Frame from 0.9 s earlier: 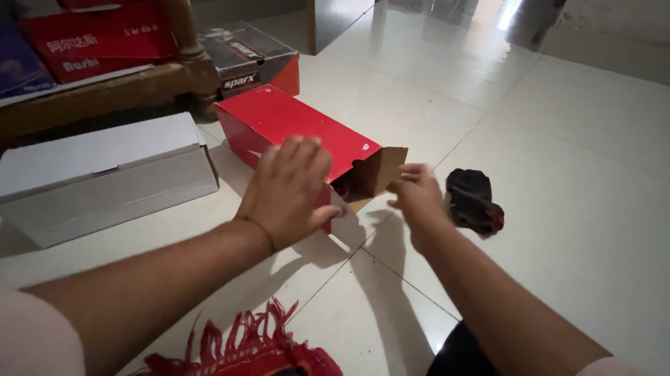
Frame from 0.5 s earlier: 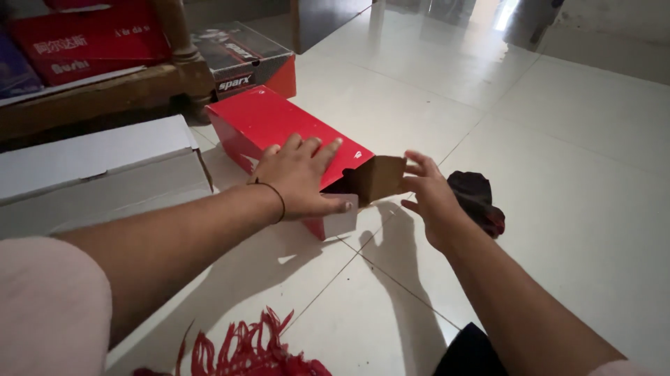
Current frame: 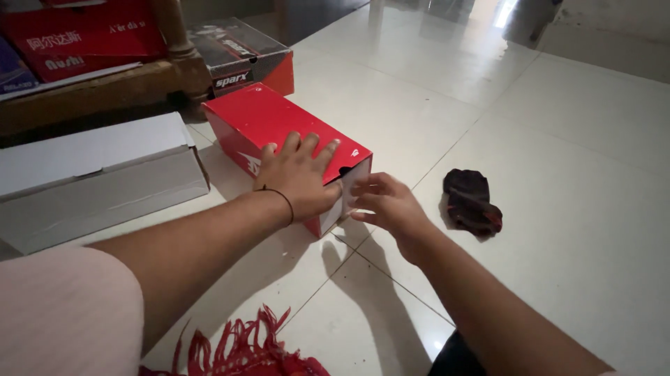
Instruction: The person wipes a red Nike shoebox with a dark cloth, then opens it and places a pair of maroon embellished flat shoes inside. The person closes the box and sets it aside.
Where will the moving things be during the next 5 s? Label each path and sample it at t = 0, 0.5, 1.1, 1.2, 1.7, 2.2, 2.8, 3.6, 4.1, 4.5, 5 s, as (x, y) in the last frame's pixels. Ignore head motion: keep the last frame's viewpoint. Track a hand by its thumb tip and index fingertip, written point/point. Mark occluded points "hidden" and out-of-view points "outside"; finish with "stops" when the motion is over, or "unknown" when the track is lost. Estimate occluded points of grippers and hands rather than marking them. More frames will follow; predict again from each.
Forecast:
red Nike shoebox: (286, 151) (279, 151) (278, 152) (277, 153) (277, 149) (278, 151) (277, 154) (275, 153) (275, 151) (276, 151) (303, 132)
dark cloth: (471, 203) (471, 203) (460, 214) (464, 219) (436, 217) (380, 179) (405, 170) (404, 203) (399, 199) stops
left hand: (336, 187)/(332, 140) (352, 174)/(351, 140) (368, 209)/(351, 143) (347, 226)/(350, 144) (316, 230)/(349, 144) (319, 229)/(352, 142) (320, 229)/(348, 142) (319, 230)/(348, 143) (321, 234)/(348, 144) (334, 227)/(347, 143) (365, 148)/(375, 125)
right hand: (360, 197)/(356, 185) (372, 194)/(363, 176) (456, 205)/(456, 193) (461, 211)/(480, 186) (440, 212)/(436, 200) (371, 161)/(350, 175) (419, 161)/(409, 159) (420, 207)/(422, 193) (320, 224)/(366, 157) (326, 227)/(376, 160) (369, 160)/(388, 95)

